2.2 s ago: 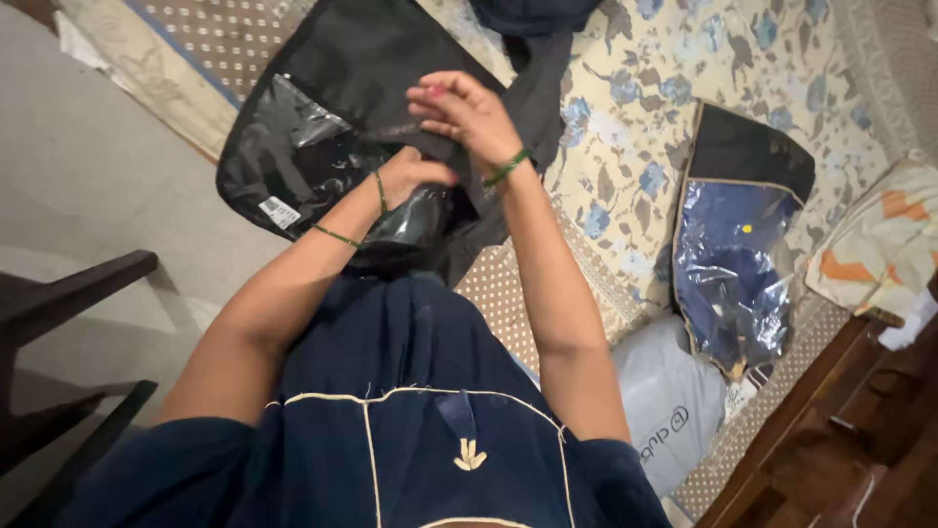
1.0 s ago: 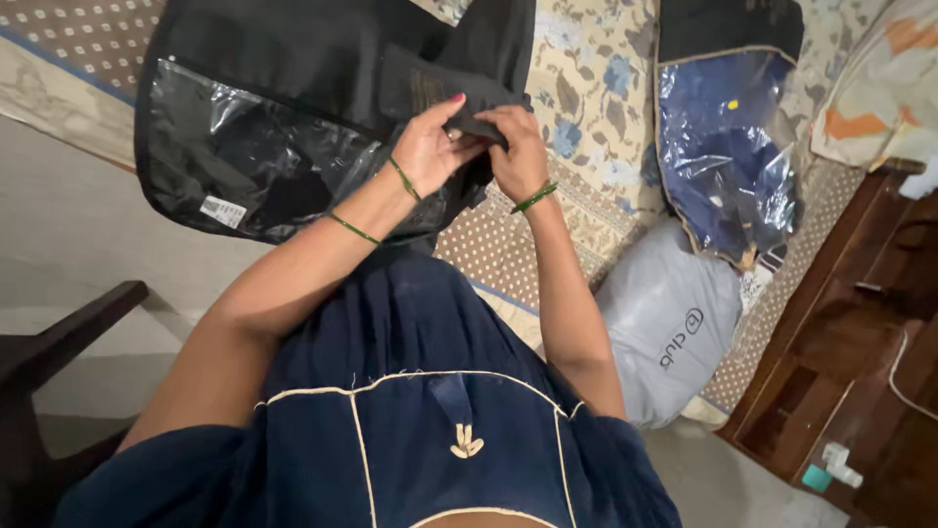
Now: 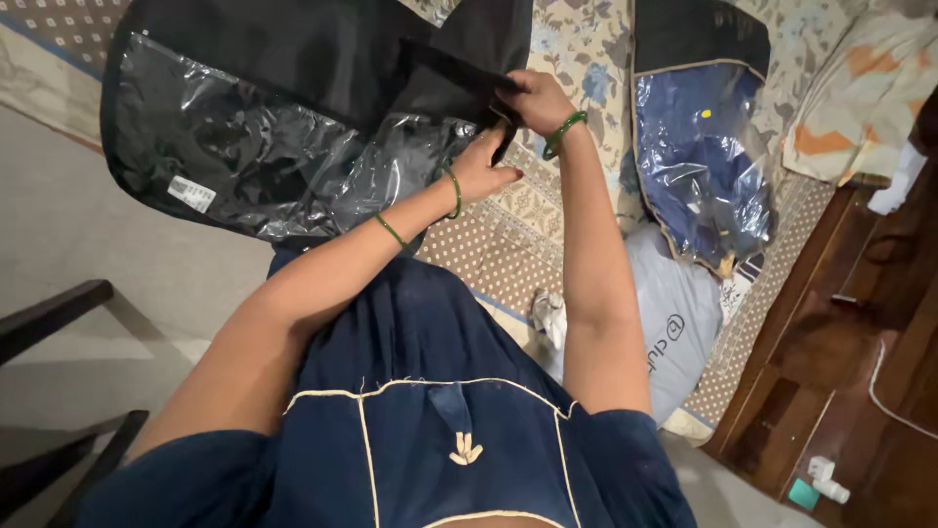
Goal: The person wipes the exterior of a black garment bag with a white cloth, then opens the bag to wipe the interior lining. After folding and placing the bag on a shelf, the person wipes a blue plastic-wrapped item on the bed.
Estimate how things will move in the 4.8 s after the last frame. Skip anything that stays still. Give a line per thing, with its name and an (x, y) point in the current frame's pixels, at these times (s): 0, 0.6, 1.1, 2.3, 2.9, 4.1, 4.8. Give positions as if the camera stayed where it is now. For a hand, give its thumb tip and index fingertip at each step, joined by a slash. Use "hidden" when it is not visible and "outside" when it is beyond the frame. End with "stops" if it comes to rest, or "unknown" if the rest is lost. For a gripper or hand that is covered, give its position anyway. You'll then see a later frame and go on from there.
black garment bag: (308, 95) (315, 107) (316, 112) (307, 113) (315, 98) (433, 162) (420, 118)
white cloth: (548, 315) (548, 315) (548, 315) (548, 315) (548, 315) (548, 315) (528, 266)
left hand: (520, 171)/(508, 115) (513, 172)/(508, 123) (502, 163)/(494, 130) (409, 100)/(408, 114) (354, 123)/(312, 96) (518, 239)/(525, 230) (497, 216)/(486, 208)
right hand: (500, 92)/(500, 99) (516, 95)/(513, 96) (505, 116)/(501, 108) (456, 96)/(457, 109) (465, 97)/(463, 110) (523, 271)/(539, 266) (534, 269)/(555, 256)

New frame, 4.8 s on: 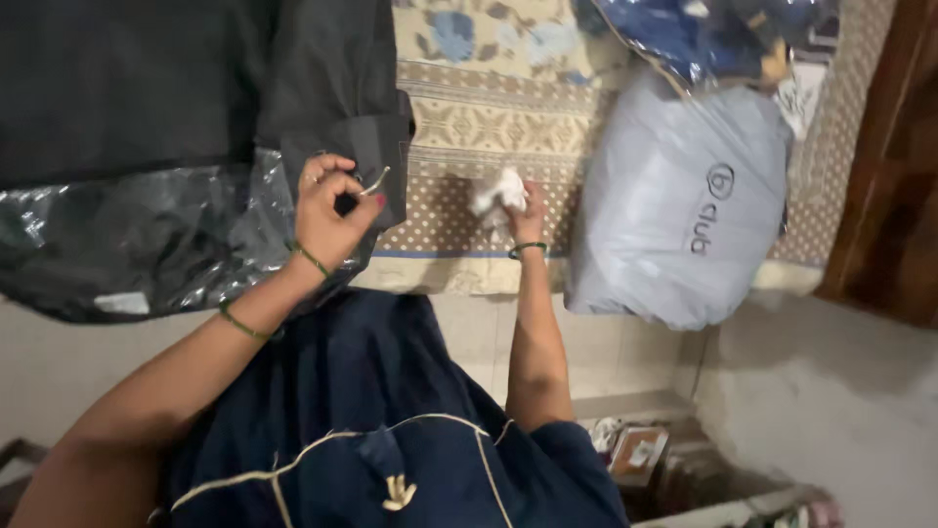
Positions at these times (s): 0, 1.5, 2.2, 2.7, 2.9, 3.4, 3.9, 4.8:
black garment bag: (198, 147) (81, 196) (111, 207) (115, 174) (95, 165) (124, 123) (115, 134) outside
white cloth: (500, 198) (209, 77) (160, 59) (75, 150) (5, 189) (61, 181) (170, 141) (202, 108)
left hand: (378, 199)/(360, 198) (247, 201)/(240, 186) (13, 199)/(23, 209) (1, 223)/(15, 223) outside (21, 197)/(30, 199) (45, 200)/(27, 198) outside
right hand: (507, 198)/(526, 172) (274, 79)/(217, 42) (259, 73)/(197, 19) (138, 144)/(77, 110) (70, 173)/(1, 149) (114, 205)/(61, 171) (150, 159)/(141, 140) outside

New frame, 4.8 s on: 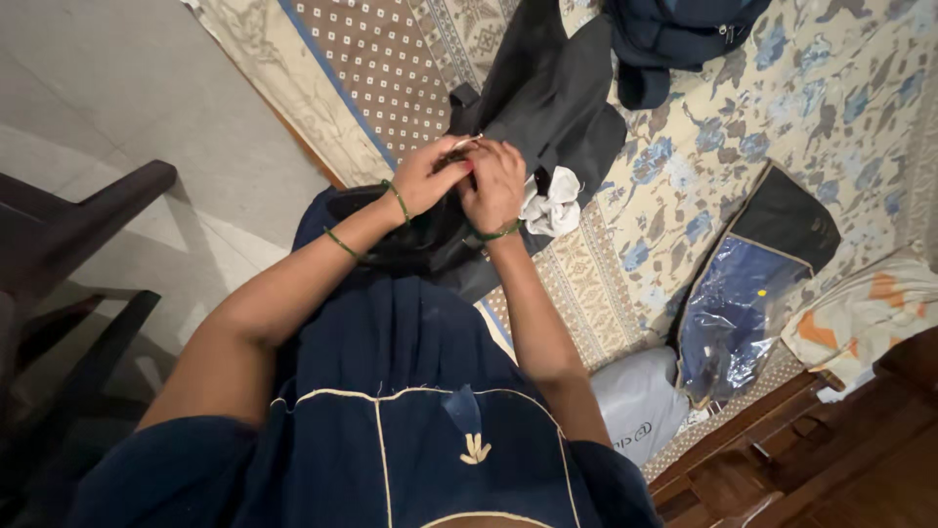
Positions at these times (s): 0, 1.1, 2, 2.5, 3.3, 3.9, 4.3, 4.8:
black garment bag: (513, 132) (509, 150) (515, 139) (504, 149) (504, 160) (506, 168) (561, 208) (484, 184)
white cloth: (554, 204) (554, 204) (554, 204) (554, 204) (545, 220) (566, 298) stops
left hand: (463, 164)/(470, 143) (465, 173)/(450, 135) (458, 122)/(459, 106) (455, 115)/(448, 110) (446, 121)/(445, 124) (457, 124)/(451, 124) (569, 176)/(564, 167) (565, 227)/(566, 212)
right hand: (461, 169)/(467, 147) (501, 190)/(507, 189) (496, 183)/(500, 181) (504, 196)/(510, 190) (546, 235)/(567, 231) (536, 215)/(563, 193) (527, 229)/(603, 195) (554, 238)/(571, 195)

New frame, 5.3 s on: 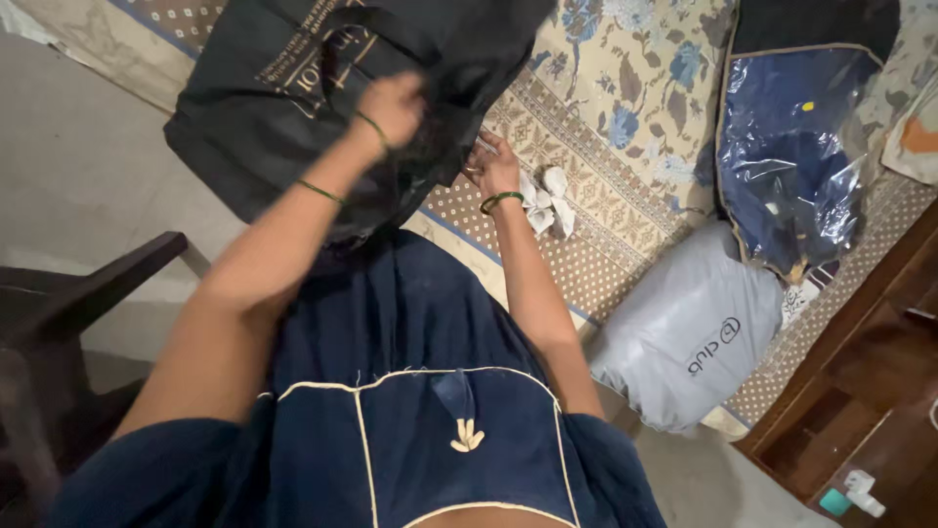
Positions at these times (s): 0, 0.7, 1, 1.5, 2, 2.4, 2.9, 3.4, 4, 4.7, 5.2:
black garment bag: (344, 95) (338, 106) (343, 103) (350, 123) (353, 118) (360, 127) (359, 126) (354, 116) (353, 99) (356, 104) (383, 84)
left hand: (419, 100)/(419, 87) (409, 111)/(409, 99) (437, 136)/(435, 123) (458, 162)/(461, 142) (430, 201)/(435, 177) (418, 179)/(415, 167) (406, 160)/(402, 158) (407, 163)/(394, 156) (455, 193)/(464, 161) outside (453, 28)/(460, 4)
right hand: (474, 155)/(480, 135) (427, 159)/(415, 147) (501, 183)/(491, 174) (507, 214)/(499, 199) (460, 171)/(446, 153) (452, 150)/(455, 123) (447, 134)/(455, 126) (486, 132)/(490, 126) (491, 171)/(492, 167) outside outside

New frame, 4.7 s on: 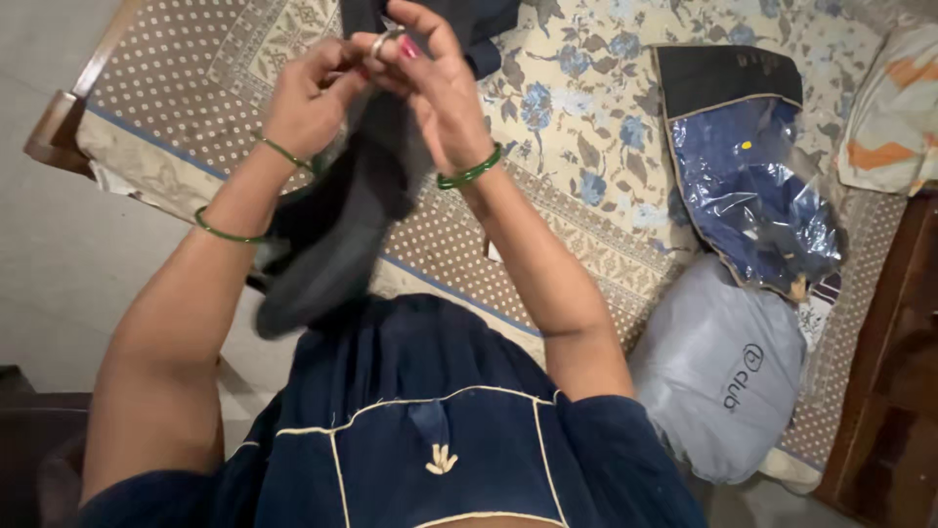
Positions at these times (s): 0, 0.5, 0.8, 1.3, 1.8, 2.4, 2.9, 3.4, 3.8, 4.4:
black garment bag: (359, 176) (378, 167) (370, 164) (362, 159) (373, 144) (358, 194) (365, 184) (431, 127) (513, 164) (605, 381)
left hand: (356, 84)/(362, 68) (425, 124)/(430, 111) (418, 147)/(423, 109) (395, 92)/(389, 85) (398, 59)/(383, 72) (403, 178)/(383, 169) (410, 140)/(395, 139) (532, 83)/(514, 99) (669, 147)/(651, 159) (880, 452)/(870, 444)
right hand: (406, 50)/(398, 8) (489, 74)/(477, 45) (453, 80)/(454, 49) (423, 47)/(413, 7) (477, 129)/(485, 105) (474, 168)/(435, 118) (487, 154)/(464, 130) (567, 186)/(575, 146) (587, 259)/(605, 242) (622, 385)/(707, 412)

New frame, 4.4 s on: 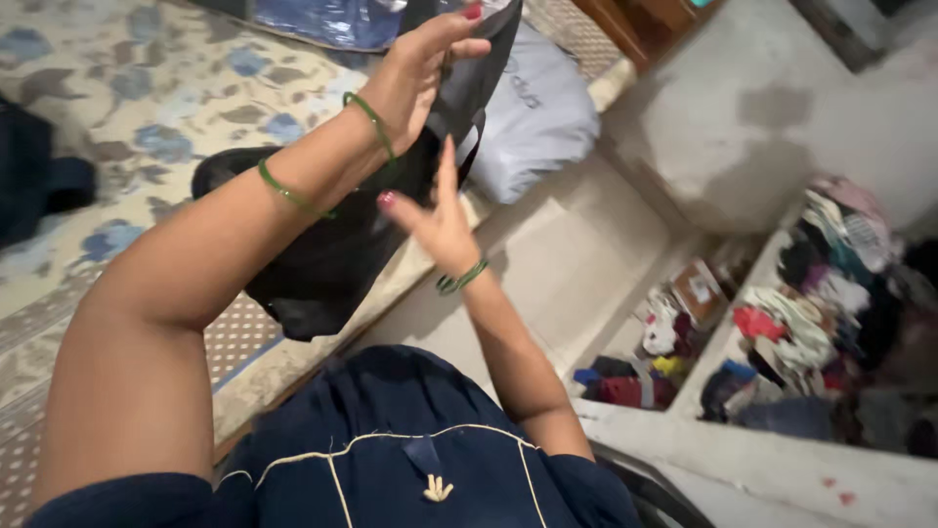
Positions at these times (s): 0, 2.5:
black garment bag: (352, 220) (561, 297)
right hand: (386, 203)/(452, 138) (686, 304)/(696, 292)

